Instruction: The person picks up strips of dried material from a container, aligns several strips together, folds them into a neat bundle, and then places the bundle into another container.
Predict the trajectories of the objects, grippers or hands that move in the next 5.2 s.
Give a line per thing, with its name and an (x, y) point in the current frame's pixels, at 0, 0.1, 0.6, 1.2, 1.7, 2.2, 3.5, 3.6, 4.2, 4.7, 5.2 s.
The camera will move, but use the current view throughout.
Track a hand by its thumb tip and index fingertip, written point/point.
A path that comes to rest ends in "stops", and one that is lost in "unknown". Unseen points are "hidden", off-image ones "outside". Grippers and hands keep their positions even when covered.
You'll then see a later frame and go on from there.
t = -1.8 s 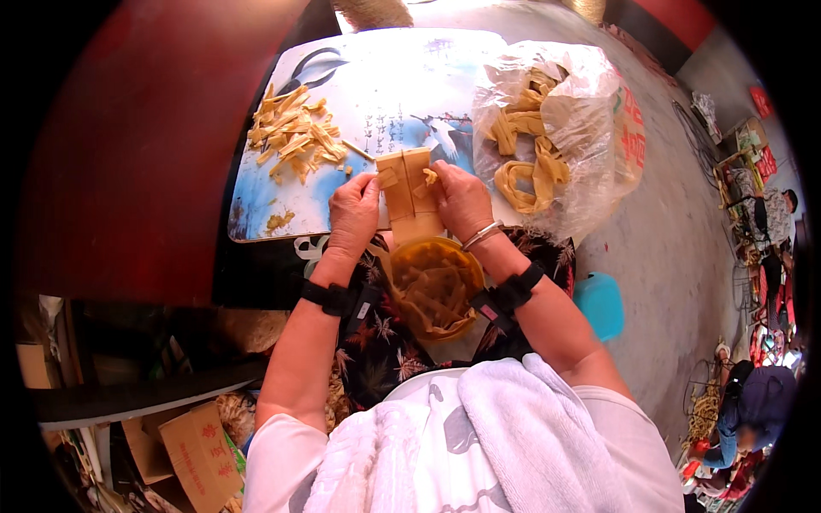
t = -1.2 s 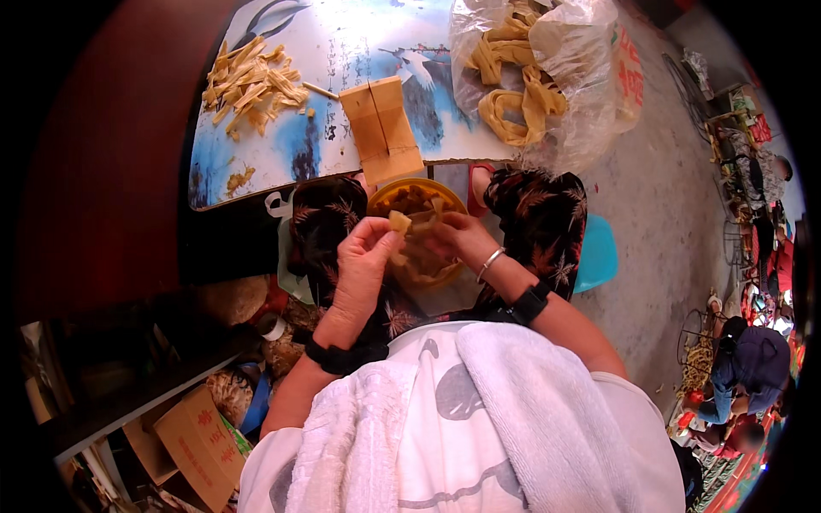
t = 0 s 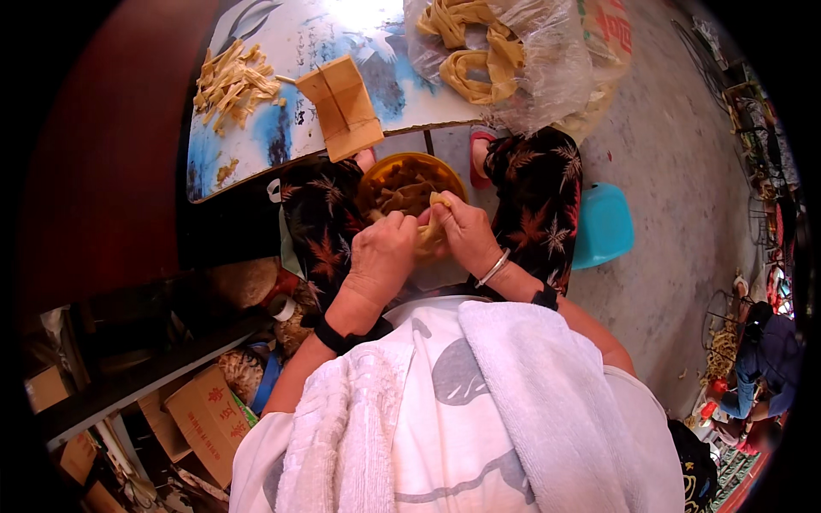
long tofu skin strip: (430, 228) (427, 228) (379, 250) (374, 233) (389, 226) (388, 233) (398, 221) (398, 224) (399, 242) (394, 222) (337, 105)
small tofu skin knot: hidden hidden hidden hidden hidden hidden hidden hidden (406, 189) (402, 178) (374, 67)
left hand: (409, 237)/(410, 230) (403, 237)/(405, 232) (354, 239)/(358, 232) (343, 213)/(345, 193) (373, 225)/(377, 198) (369, 218)/(373, 196) (390, 228)/(395, 209) (388, 232)/(390, 212) (383, 238)/(389, 227) (387, 228)/(398, 238) (321, 108)/(320, 112)
right hand: (432, 213)/(429, 214) (429, 213)/(427, 217) (393, 254)/(393, 245) (397, 231)/(395, 224) (386, 208)/(390, 204) (395, 213)/(377, 225) (399, 205)/(398, 199) (403, 204)/(404, 198) (393, 221)/(392, 207) (393, 200)/(390, 196) (362, 82)/(364, 85)

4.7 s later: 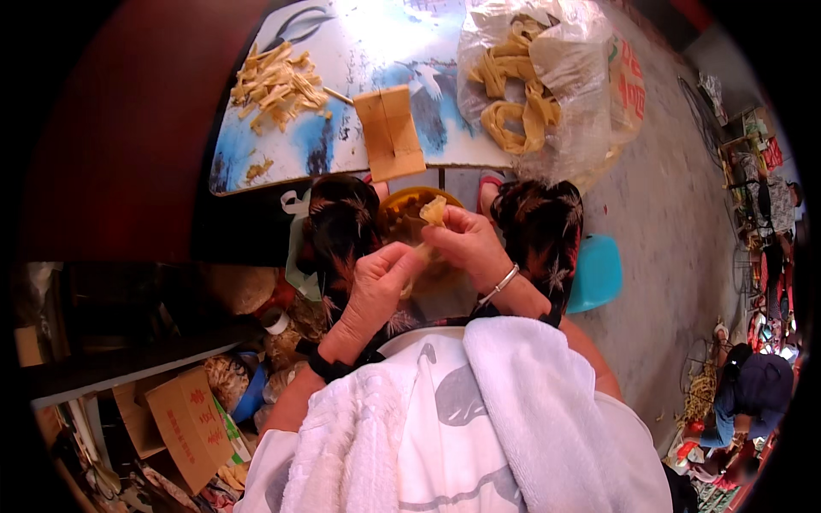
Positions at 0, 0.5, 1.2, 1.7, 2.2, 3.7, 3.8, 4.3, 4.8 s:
long tofu skin strip: (422, 250) (387, 131) (365, 190) (380, 239) (426, 235) (418, 255) (421, 246) (408, 238) (430, 262)
small tofu skin knot: (435, 210) (427, 104) (432, 145) hidden hidden hidden hidden hidden hidden
left hand: (416, 254)/(424, 265) (372, 131)/(369, 133) (361, 153)/(371, 146) (380, 230)/(376, 227) (390, 238)/(415, 263) (405, 256)/(405, 254) (414, 256)/(412, 255) (418, 251)/(416, 236) (424, 259)/(428, 250)
right hand: (425, 229)/(421, 225) (415, 114)/(413, 118) (432, 156)/(419, 162) (431, 246)/(434, 236) (431, 237)/(433, 228) (427, 247)/(416, 253) (424, 247)/(415, 255) (430, 255)/(431, 249) (435, 232)/(425, 240)

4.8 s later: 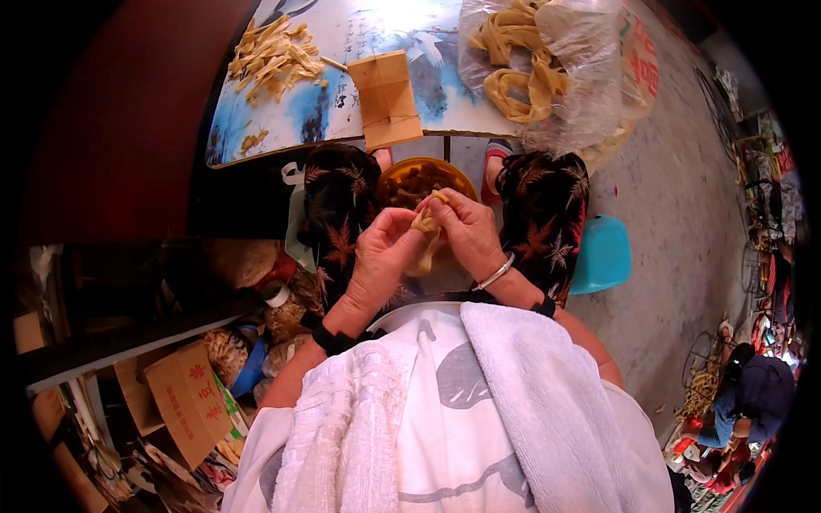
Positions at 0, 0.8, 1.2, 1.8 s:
long tofu skin strip: (427, 231) (423, 245) (409, 197) (385, 90)
left hand: (420, 227)/(424, 218) (413, 234)/(421, 235) (401, 209)/(407, 216) (362, 96)/(362, 101)
right hand: (433, 200)/(422, 208) (418, 221)/(421, 216) (404, 205)/(408, 201) (411, 75)/(412, 81)

